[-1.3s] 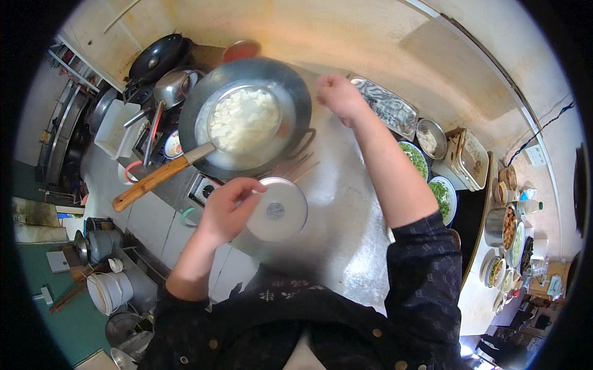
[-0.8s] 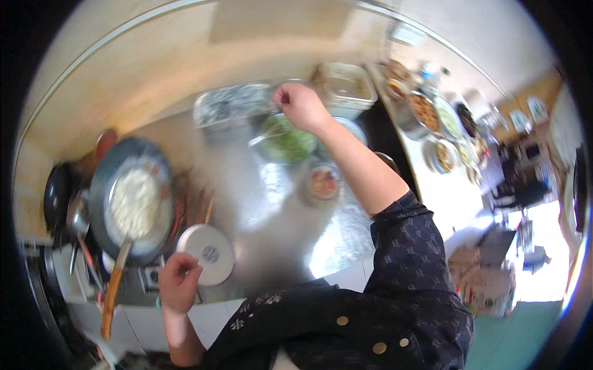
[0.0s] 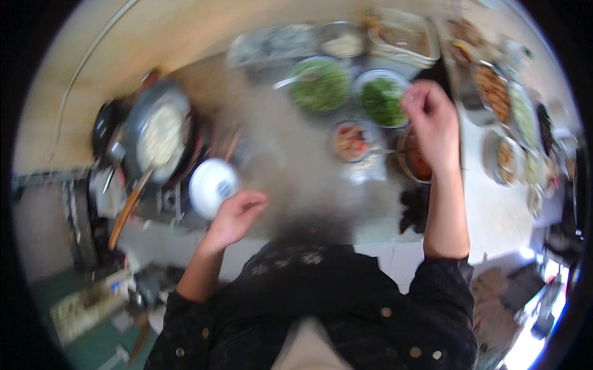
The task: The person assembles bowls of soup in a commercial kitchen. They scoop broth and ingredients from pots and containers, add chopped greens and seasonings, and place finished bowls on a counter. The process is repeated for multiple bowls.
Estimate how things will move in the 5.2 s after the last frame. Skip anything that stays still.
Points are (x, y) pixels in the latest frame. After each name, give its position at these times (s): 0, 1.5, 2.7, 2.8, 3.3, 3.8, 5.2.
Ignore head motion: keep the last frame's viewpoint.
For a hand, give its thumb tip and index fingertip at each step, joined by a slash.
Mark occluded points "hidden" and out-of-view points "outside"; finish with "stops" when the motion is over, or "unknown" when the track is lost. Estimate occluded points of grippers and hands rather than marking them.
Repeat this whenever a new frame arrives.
mesh strainer with wooden handle: (154, 161) (158, 166) (153, 170) (152, 172) (154, 170) (155, 169) (152, 175)
large white bowl with blue rim: (214, 188) (216, 221) (212, 219) (212, 217) (213, 211) (205, 203) (205, 196)
left hand: (256, 211)/(259, 202) (140, 217)/(149, 215) (133, 218)/(141, 218) (134, 222)/(141, 221) (135, 220)/(143, 219) (137, 218)/(144, 218) (135, 226)/(143, 226)
right hand: (405, 108)/(407, 97) (240, 244)/(245, 220) (236, 240)/(240, 218) (235, 238)/(239, 216) (236, 232)/(239, 213) (226, 224)/(228, 206) (222, 218)/(223, 202)

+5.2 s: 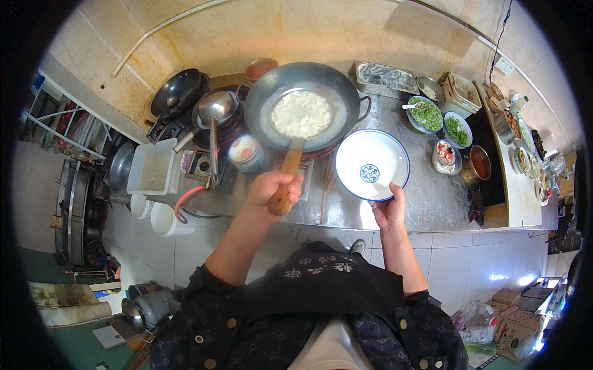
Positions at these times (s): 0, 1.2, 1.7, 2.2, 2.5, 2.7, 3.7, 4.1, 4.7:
mesh strainer with wooden handle: (297, 138) (274, 86) (246, 73) (281, 106) (295, 121) (304, 136) (295, 115) (307, 135) (321, 138)
large white bowl with blue rim: (372, 165) (316, 92) (364, 79) (392, 177) (385, 188) stops
small patterned dish: hidden hidden hidden hidden hidden hidden (537, 191) (539, 200) (503, 119)
left hand: (287, 177)/(299, 179) (243, 209)/(246, 171) (247, 191)/(240, 155) (282, 183)/(274, 158) (291, 194)/(287, 172) (280, 197)/(289, 180) (274, 169)/(276, 177) (287, 169)/(286, 168) (332, 190)/(328, 188)
right hand: (392, 183)/(381, 176) (325, 102)/(326, 96) (382, 97)/(371, 88) (397, 197)/(392, 187) (385, 210)/(384, 201) (397, 206)/(391, 204) (535, 197)/(533, 198) (539, 209)/(537, 209) (512, 130)/(510, 128)

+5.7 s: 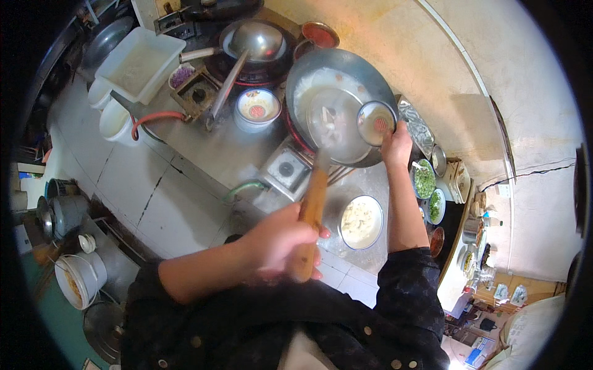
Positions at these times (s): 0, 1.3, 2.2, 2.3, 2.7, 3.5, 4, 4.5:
small patterned dish: (376, 123) (252, 104) stops
handful of translucent noodles: hidden (134, 68) (128, 51) (125, 49) (123, 28) (151, 47) (141, 75) (351, 105)
left hand: (314, 234)/(323, 216) (124, 69)/(120, 64) (122, 40)/(127, 34) (121, 38)/(127, 32) (118, 23)/(121, 12) (147, 61)/(150, 59) (151, 64)/(154, 69) (145, 41)/(146, 29)
right hand: (384, 125)/(389, 128) (291, 124)/(281, 125) (129, 93)/(135, 72) (126, 55)/(134, 28) (113, 28)/(121, 16) (138, 33)/(137, 36) (133, 81)/(140, 74) (328, 91)/(353, 97)

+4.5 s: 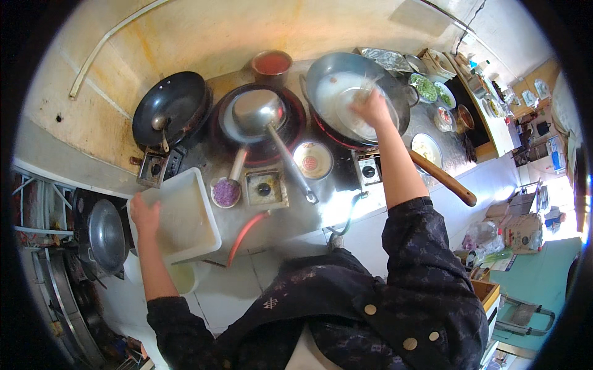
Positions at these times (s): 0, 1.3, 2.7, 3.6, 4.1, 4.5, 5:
mesh strainer with wooden handle: (382, 136) (382, 131) (370, 127) stops
large white bowl with blue rim: (426, 151) (419, 154) (421, 105) (421, 105) (421, 105) (421, 105) (422, 114)
slim metal spoon: hidden hidden (388, 64) (406, 63) (409, 59) (414, 113) (411, 121)
left hand: (152, 202)/(139, 194) (410, 169)/(407, 161) (388, 64)/(383, 65) (404, 58)/(403, 65) (403, 53)/(404, 59) (407, 110)/(412, 117) (405, 122)/(407, 128)
right hand: (351, 102)/(366, 91) (426, 166)/(418, 163) (389, 86)/(383, 86) (384, 70)/(378, 72) (391, 78)/(385, 77) (425, 136)/(421, 135) (424, 132)/(417, 130)

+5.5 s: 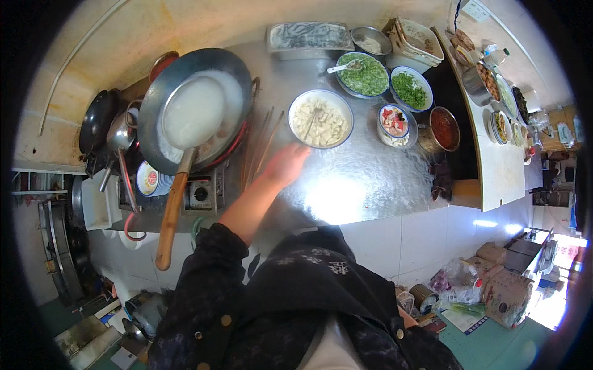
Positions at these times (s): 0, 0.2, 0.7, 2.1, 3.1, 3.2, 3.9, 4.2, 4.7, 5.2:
slim metal spoon: (311, 123) (313, 122) (306, 123) (304, 39) hidden hidden hidden hidden hidden hidden
large round metal seasoning spoon: hidden hidden hidden (415, 47) (417, 46) (419, 46) (432, 49) (436, 52) (346, 95) (337, 97)
wooden spatula: (402, 38) (402, 38) (402, 38) (402, 38) (404, 29) (407, 30) (421, 36) (412, 34) hidden hidden
left hand: (305, 156)/(308, 151) (303, 156)/(307, 151) (288, 137)/(294, 138) (302, 60)/(298, 49) (398, 40)/(392, 42) (399, 40)/(393, 43) (402, 42)/(399, 37) (408, 27)/(395, 19) (285, 93)/(285, 84) (265, 163)/(265, 158)
right hand: (353, 264)/(354, 266) (356, 269)/(356, 271) (382, 236)/(382, 228) (408, 34)/(407, 33) (433, 44)/(428, 47) (437, 45)/(432, 48) (451, 55)/(447, 54) (462, 60)/(456, 59) (373, 123)/(368, 115) (365, 114)/(360, 114)

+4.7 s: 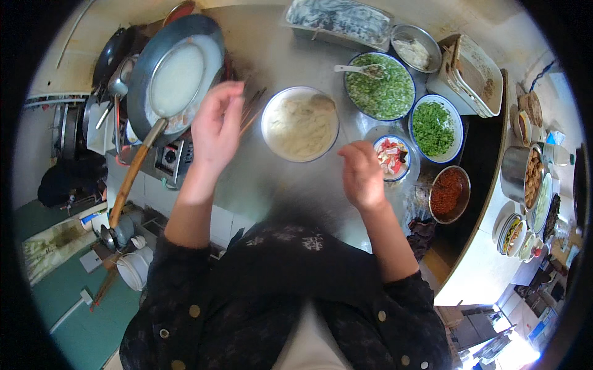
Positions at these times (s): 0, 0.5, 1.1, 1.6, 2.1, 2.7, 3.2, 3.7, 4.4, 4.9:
large white bowl with blue rim: (299, 125) (299, 125) (299, 125) (299, 125) (299, 125) (299, 125) (299, 125) (299, 125) (266, 164) (229, 175)
large round metal seasoning spoon: (328, 113) (316, 112) (464, 82) hidden hidden hidden hidden hidden hidden hidden
left hand: (235, 101)/(238, 89) (210, 162)/(212, 157) (204, 182)/(203, 172) (126, 185)/(142, 169) (120, 177)/(133, 168) (113, 184)/(125, 172) (127, 181)/(139, 175) (134, 184)/(146, 169) (132, 186)/(141, 179) (127, 181)/(136, 182)
right hand: (347, 160)/(342, 150) (341, 146)/(333, 145) (472, 101)/(472, 100) (242, 185)/(243, 179) (183, 188)/(183, 177) (226, 184)/(229, 178) (262, 182)/(264, 177) (307, 151)/(313, 146) (278, 198)/(286, 170) (250, 213)/(258, 179)

